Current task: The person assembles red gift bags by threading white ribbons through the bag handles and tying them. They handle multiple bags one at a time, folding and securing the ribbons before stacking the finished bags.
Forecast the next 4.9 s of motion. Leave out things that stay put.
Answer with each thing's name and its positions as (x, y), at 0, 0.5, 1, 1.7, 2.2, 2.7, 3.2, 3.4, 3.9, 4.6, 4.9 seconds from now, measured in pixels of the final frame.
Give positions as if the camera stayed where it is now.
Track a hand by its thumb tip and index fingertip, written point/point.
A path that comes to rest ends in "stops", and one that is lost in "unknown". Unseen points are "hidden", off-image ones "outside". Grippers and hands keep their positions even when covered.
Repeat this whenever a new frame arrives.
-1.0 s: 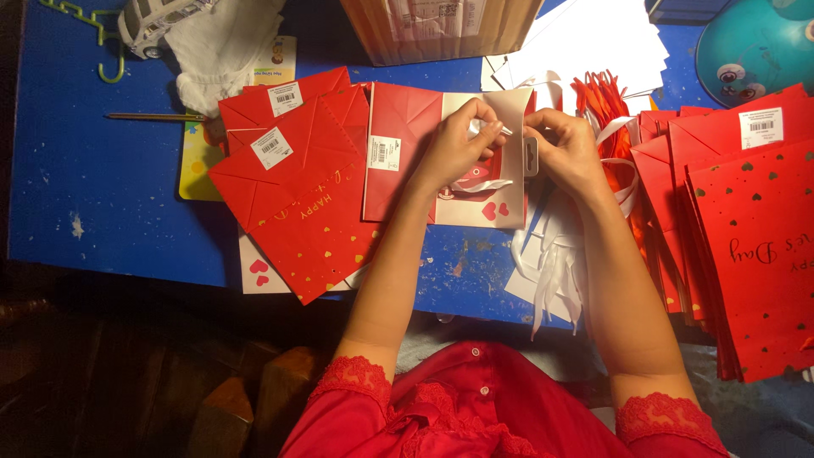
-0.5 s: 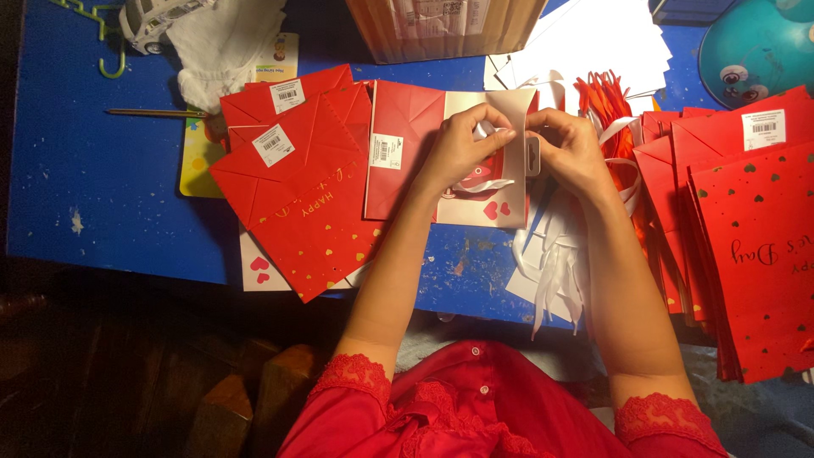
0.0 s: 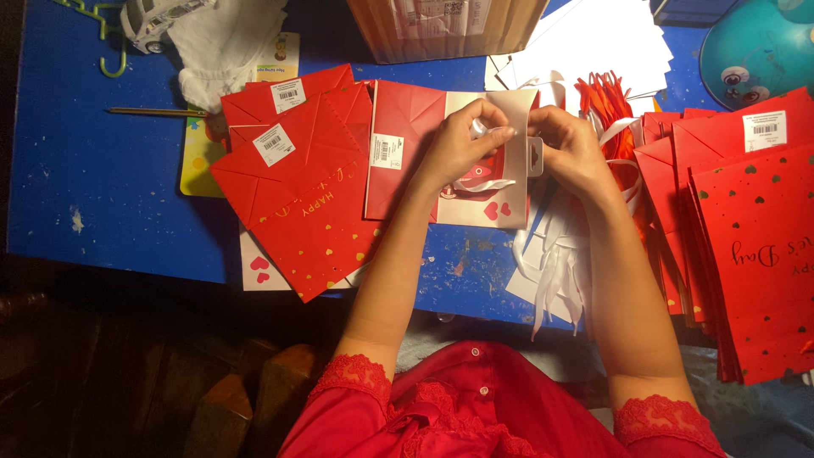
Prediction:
red and white gift bag with hearts: (450, 155) (450, 154) (450, 155) (449, 154) (450, 149) (443, 136) stops
white ribbon: (480, 130) (480, 130) (476, 132) (458, 128) (435, 112) (425, 108) (424, 106) (424, 106) (426, 107) stops
left hand: (511, 129)/(505, 127) (507, 132)/(502, 131) (509, 135)/(504, 134) (494, 116)/(478, 110) (510, 169)/(498, 165) (502, 144)/(489, 140) (518, 149)/(487, 142) (513, 142)/(489, 141) (508, 141)/(490, 140) (504, 139)/(483, 145) (503, 136)/(483, 142)
right hand: (523, 144)/(522, 129) (523, 134)/(522, 133) (526, 131)/(524, 132) (536, 116)/(524, 111) (541, 114)/(526, 106) (530, 150)/(515, 140) (512, 146)/(510, 147) (513, 144)/(510, 137) (525, 128)/(527, 131) (513, 144)/(514, 135) (529, 122)/(534, 115)

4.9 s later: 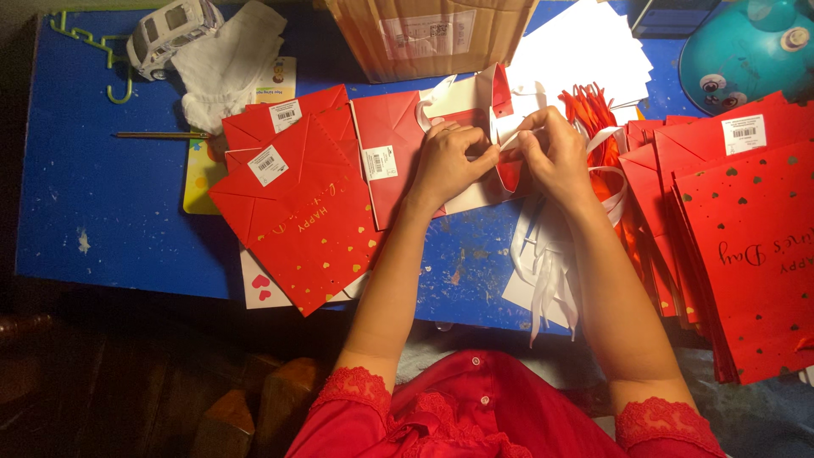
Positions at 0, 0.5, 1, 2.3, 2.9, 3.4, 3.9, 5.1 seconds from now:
white ribbon: (426, 121) (430, 121) (442, 119) (449, 125) (475, 141) (491, 147) (498, 149) (489, 154)
left hand: (496, 148)/(478, 154) (497, 148)/(479, 155) (498, 149)/(479, 153) (496, 150)/(479, 152) (496, 149)/(480, 150) (497, 150)/(479, 151) (497, 150)/(480, 149) (500, 164)/(493, 150)
right hand: (521, 134)/(526, 127) (513, 148)/(515, 142) (509, 157)/(507, 140) (509, 154)/(514, 148) (505, 154)/(509, 147) (504, 155)/(507, 146) (506, 155)/(509, 141) (511, 148)/(518, 140)

